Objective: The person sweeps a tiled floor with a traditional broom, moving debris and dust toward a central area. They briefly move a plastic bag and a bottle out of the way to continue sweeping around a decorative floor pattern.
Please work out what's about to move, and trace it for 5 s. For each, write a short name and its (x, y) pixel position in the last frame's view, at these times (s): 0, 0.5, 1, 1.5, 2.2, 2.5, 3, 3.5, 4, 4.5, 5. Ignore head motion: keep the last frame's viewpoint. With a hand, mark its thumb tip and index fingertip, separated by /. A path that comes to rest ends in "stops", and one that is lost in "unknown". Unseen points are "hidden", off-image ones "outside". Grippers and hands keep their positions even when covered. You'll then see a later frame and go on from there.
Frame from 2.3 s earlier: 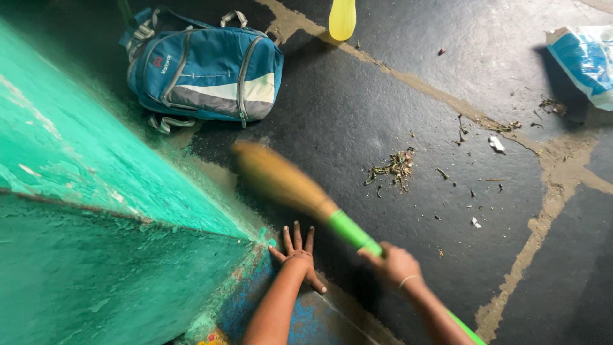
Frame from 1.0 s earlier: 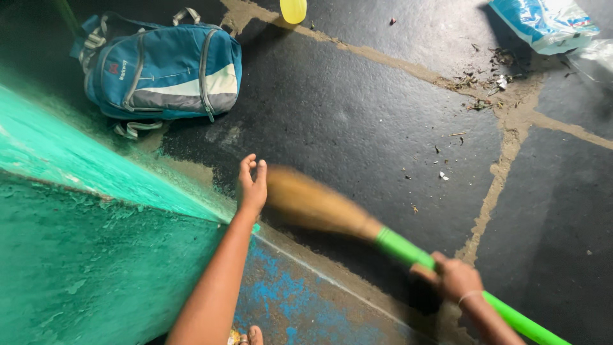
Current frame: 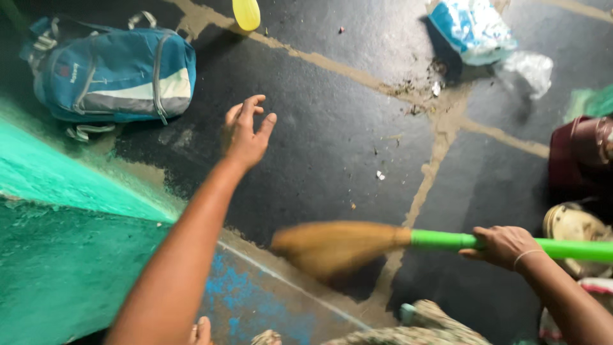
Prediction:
grass broom with green handle: (426, 239) (386, 225) (380, 179) (359, 130) (386, 89) (359, 71) (325, 145) (362, 120) (352, 185) (372, 170) (417, 174)
left hand: (273, 119)/(263, 100) (298, 86)/(292, 49) (337, 72)/(340, 52) (400, 140)/(411, 128) (356, 83)/(352, 75) (352, 92)/(350, 79) (322, 151)/(317, 140) (354, 128)/(340, 122) (346, 188)/(343, 172) (372, 171)/(362, 157) (420, 181)/(413, 166)
right hand: (461, 248)/(483, 238) (419, 246)/(441, 239) (384, 211)/(403, 215) (357, 172)/(373, 179) (376, 112)/(367, 128) (467, 140)/(464, 145) (473, 267)/(492, 280) (521, 294)/(513, 293) (527, 296)/(521, 298) (467, 261)/(463, 261) (389, 206)/(441, 211)

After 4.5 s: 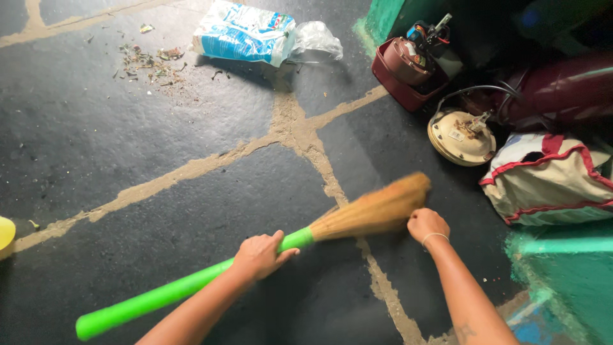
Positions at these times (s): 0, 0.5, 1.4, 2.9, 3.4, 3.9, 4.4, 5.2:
grass broom with green handle: (290, 241) (324, 206) (253, 158) (266, 236) (251, 235) (253, 254) (262, 242) (317, 206)
left hand: (291, 245)/(270, 238) (333, 211)/(313, 201) (265, 162)/(245, 170) (268, 237)/(248, 233) (258, 236)/(238, 235) (258, 255)/(236, 252) (270, 248)/(246, 246) (331, 210)/(310, 207)
right hand: (414, 219)/(411, 219) (331, 246)/(363, 203) (331, 259)/(371, 201) (340, 266)/(369, 214) (343, 266)/(377, 207) (347, 264)/(377, 207) (437, 190)/(453, 160) (366, 191)/(363, 169)

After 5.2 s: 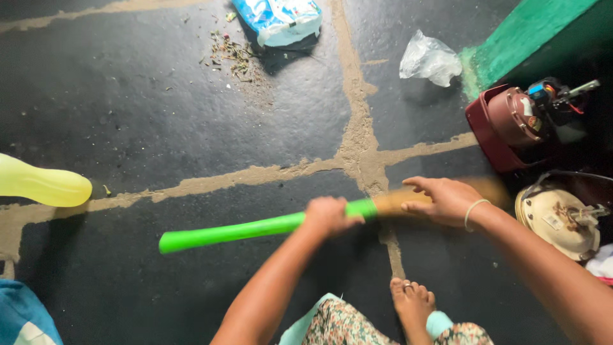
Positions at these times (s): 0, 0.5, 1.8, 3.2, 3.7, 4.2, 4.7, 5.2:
grass broom with green handle: (347, 210) (368, 166) (380, 107) (272, 252) (297, 161) (317, 131) (282, 175) (315, 118)
left hand: (361, 218)/(339, 209) (337, 185)/(334, 173) (259, 246)/(235, 200) (164, 263)/(146, 241) (213, 286)/(184, 267) (239, 283)/(199, 262) stops
right hand: (404, 211)/(406, 186) (332, 195)/(338, 190) (368, 125)/(374, 131) (293, 255)/(299, 233) (310, 184)/(327, 177) (330, 148)/(349, 141) (305, 193)/(314, 188) (309, 139)/(327, 148)

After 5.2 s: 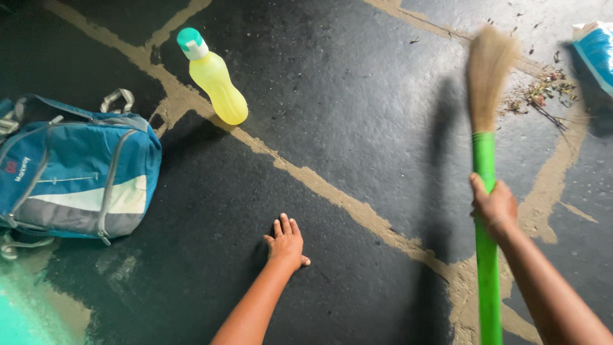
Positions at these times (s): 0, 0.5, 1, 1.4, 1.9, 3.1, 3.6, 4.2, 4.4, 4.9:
grass broom with green handle: (484, 163) (497, 203) (389, 305) (341, 272) (364, 243) (280, 284) (280, 267) (279, 281) (289, 292) (283, 292)
yellow bottle with teal cap: (214, 79) (214, 79) (214, 79) (214, 79) (214, 79) (127, 154) outside outside stops
blue and grey backpack: (77, 177) (77, 177) (77, 177) (77, 177) (77, 177) (77, 177) (77, 177) (77, 177) (77, 177) (35, 246)
left hand: (307, 263)/(290, 219) (295, 247)/(289, 212) (201, 174)/(189, 127) (123, 155)/(106, 105) (208, 111)/(155, 66) (131, 145)/(103, 121) outside (104, 309)/(81, 301) (112, 254)/(105, 260) (127, 243)/(135, 239)
right hand: (464, 179)/(474, 199) (496, 242)/(517, 253) (412, 328)/(420, 300) (366, 297)/(380, 276) (374, 289)/(398, 282) (297, 289)/(303, 262) (297, 271)/(304, 248) (298, 285)/(303, 265) (306, 292)/(306, 267) (300, 292)/(303, 273)

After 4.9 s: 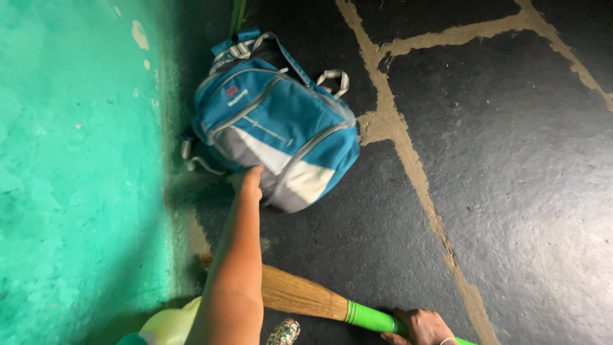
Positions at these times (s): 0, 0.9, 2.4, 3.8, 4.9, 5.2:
grass broom with green handle: (366, 317) (603, 223) (499, 191) (378, 276) outside outside
blue and grey backpack: (275, 134) (490, 101) (317, 216) (381, 305) stops
left hand: (283, 167)/(282, 166) (241, 104)/(224, 77) (236, 220)/(217, 187) (293, 206)/(290, 203) (347, 238)/(347, 227) (372, 248)/(375, 237)
right hand: (387, 336)/(393, 320) (588, 258)/(602, 278) (495, 214)/(494, 222) (411, 319)/(416, 293) outside outside

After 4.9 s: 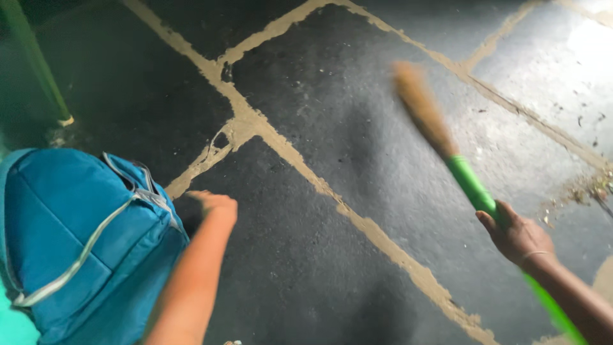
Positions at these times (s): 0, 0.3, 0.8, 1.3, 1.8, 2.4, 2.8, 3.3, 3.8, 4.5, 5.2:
grass broom with green handle: (466, 180) (434, 218) (456, 144) (334, 217) (464, 187) (489, 258) (474, 269) (368, 240) (398, 188) (355, 212) (330, 191)
left hand: (222, 217)/(221, 208) (247, 211)/(248, 200) (267, 279)/(246, 234) (274, 293)/(249, 243) (266, 286)/(242, 235) (262, 232)/(261, 202) (239, 244)/(234, 213) (250, 140)/(243, 113) (246, 97)/(241, 75) (348, 95)/(352, 85) (332, 88)/(330, 86)
right hand: (478, 214)/(493, 202) (477, 242)/(472, 225) (461, 180)/(465, 169) (349, 231)/(355, 218) (472, 209)/(485, 209) (511, 292)/(528, 286) (481, 287)/(500, 288) (380, 249)/(389, 234) (414, 203)/(429, 194) (371, 222)/(381, 209) (326, 199)/(334, 188)

